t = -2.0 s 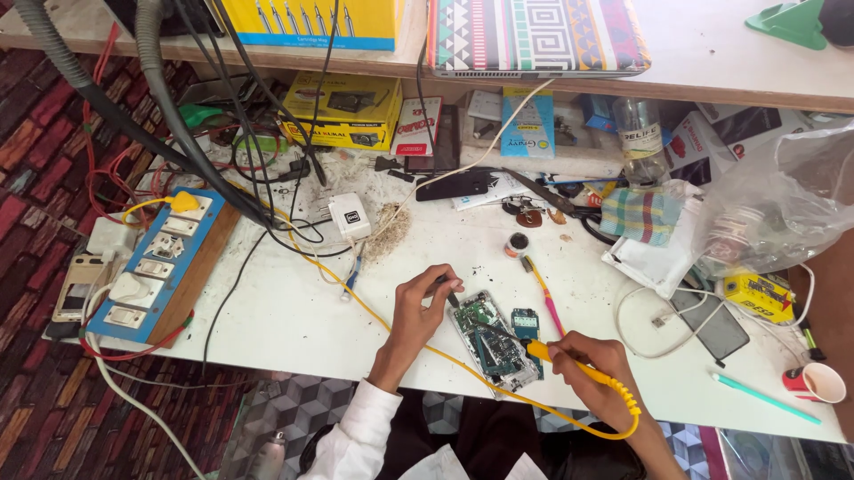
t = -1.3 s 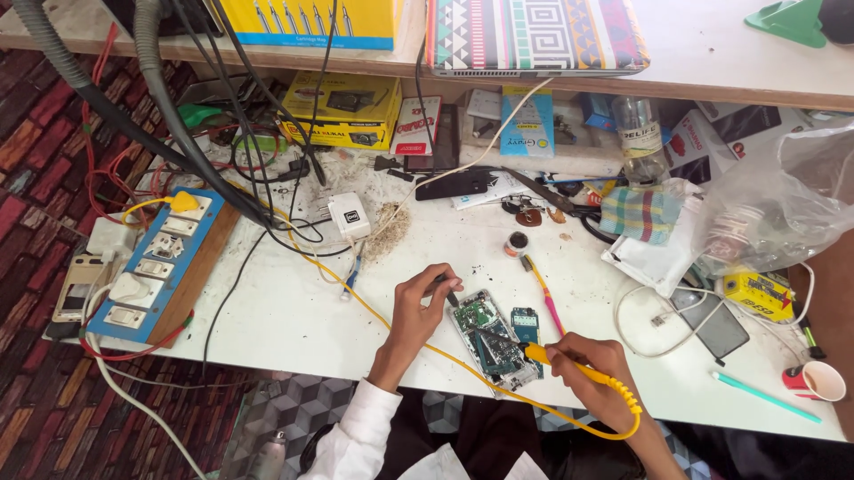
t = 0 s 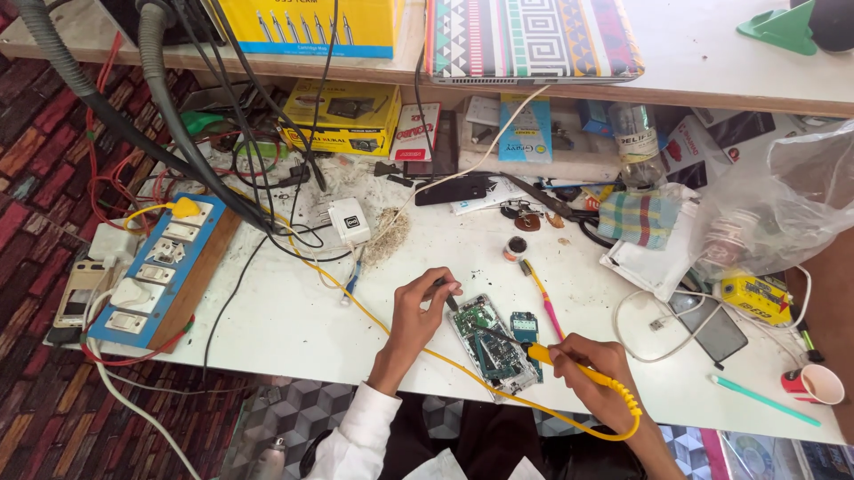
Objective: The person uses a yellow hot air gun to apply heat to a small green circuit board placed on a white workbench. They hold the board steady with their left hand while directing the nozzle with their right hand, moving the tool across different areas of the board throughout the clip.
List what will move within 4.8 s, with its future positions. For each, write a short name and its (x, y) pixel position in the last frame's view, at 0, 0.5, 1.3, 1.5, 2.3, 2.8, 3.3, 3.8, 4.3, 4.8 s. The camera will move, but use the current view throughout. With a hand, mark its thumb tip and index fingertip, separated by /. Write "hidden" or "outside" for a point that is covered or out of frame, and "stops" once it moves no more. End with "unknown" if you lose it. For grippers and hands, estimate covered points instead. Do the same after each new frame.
right hand: (556, 355)/(556, 364) (556, 355)/(555, 360) (551, 361)/(550, 359) (548, 359)/(547, 357) (548, 359)/(550, 360) (547, 361)/(550, 363) (546, 362)/(550, 365) (541, 362)/(543, 363) (540, 361)/(542, 363) (542, 368)/(541, 362)

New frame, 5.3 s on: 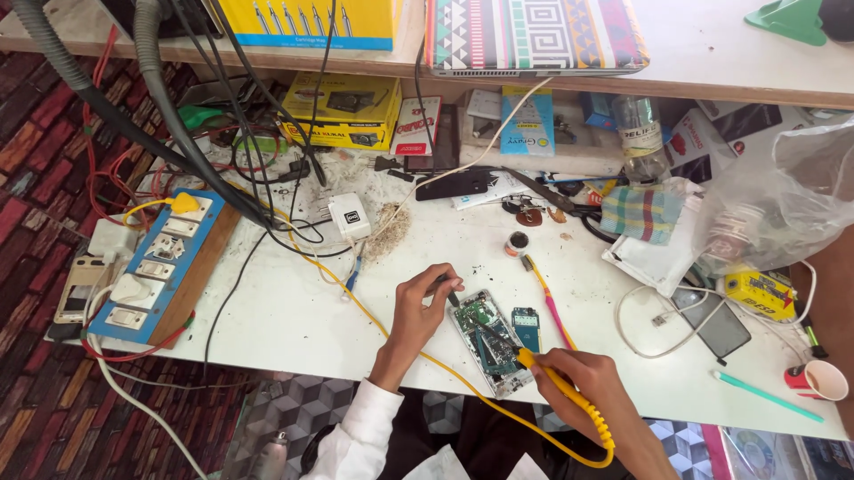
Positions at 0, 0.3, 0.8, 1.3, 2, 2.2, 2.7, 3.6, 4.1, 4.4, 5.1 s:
yellow soldering iron: (532, 363) (532, 359) (532, 361) (531, 362) (538, 357) (539, 357) (539, 354) stops
right hand: (535, 369)/(537, 365) (536, 364)/(537, 360) (535, 366)/(537, 363) (537, 367)/(537, 365) (546, 363)/(547, 361) (547, 362)/(547, 359) (549, 360)/(547, 358) (547, 364)/(546, 358) (552, 350)/(557, 363) (546, 365)/(546, 357) (550, 350)/(553, 357)

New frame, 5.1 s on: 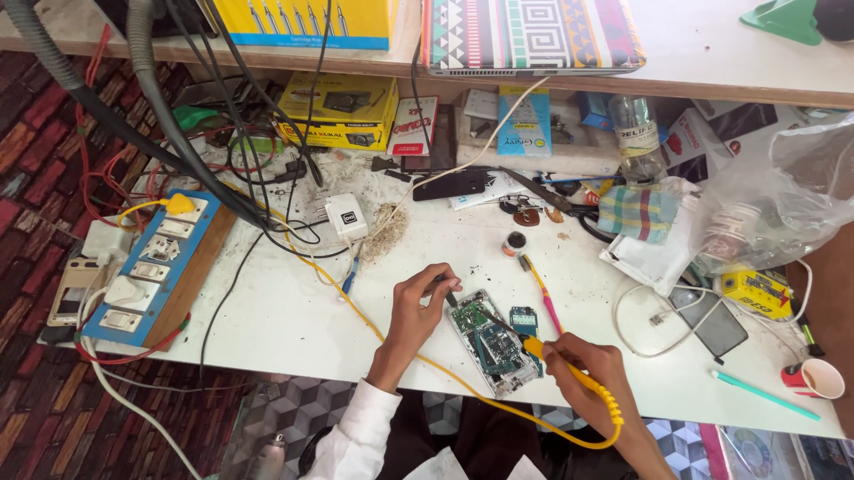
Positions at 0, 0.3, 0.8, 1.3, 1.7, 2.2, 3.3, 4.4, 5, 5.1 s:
yellow soldering iron: (539, 349) (538, 350) (540, 354) (539, 355) (539, 356) (542, 355) (532, 359) stops
right hand: (548, 350)/(551, 357) (545, 354)/(547, 354) (545, 355)/(552, 362) (547, 358)/(550, 362) (548, 362)/(552, 365) (548, 357)/(554, 364) (542, 363)/(542, 361) (538, 371)/(539, 370) (545, 366)/(547, 371) (545, 364)/(547, 370)

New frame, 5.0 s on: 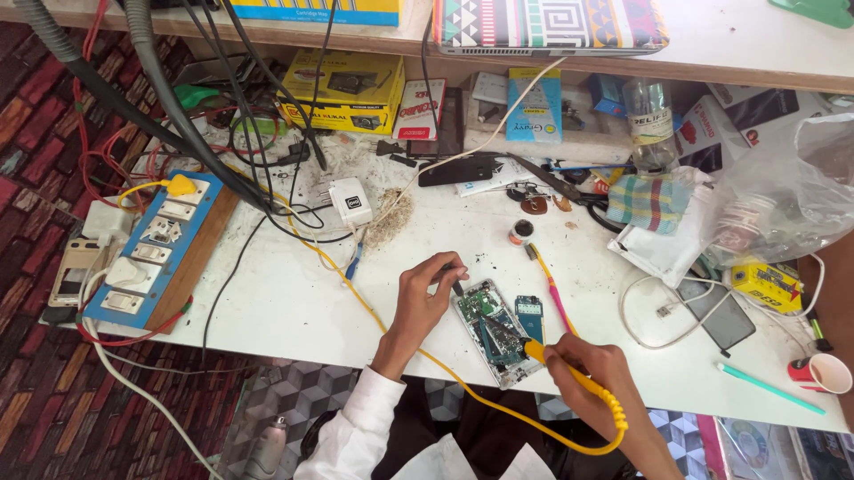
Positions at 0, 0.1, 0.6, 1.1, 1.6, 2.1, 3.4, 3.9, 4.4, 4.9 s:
right hand: (551, 358)/(553, 363) (551, 356)/(552, 362) (549, 356)/(552, 366) (545, 358)/(546, 364) (549, 354)/(548, 366) (528, 366)/(532, 362) (545, 357)/(549, 364) (545, 357)/(550, 360) (546, 356)/(548, 352) (541, 368)/(536, 356)

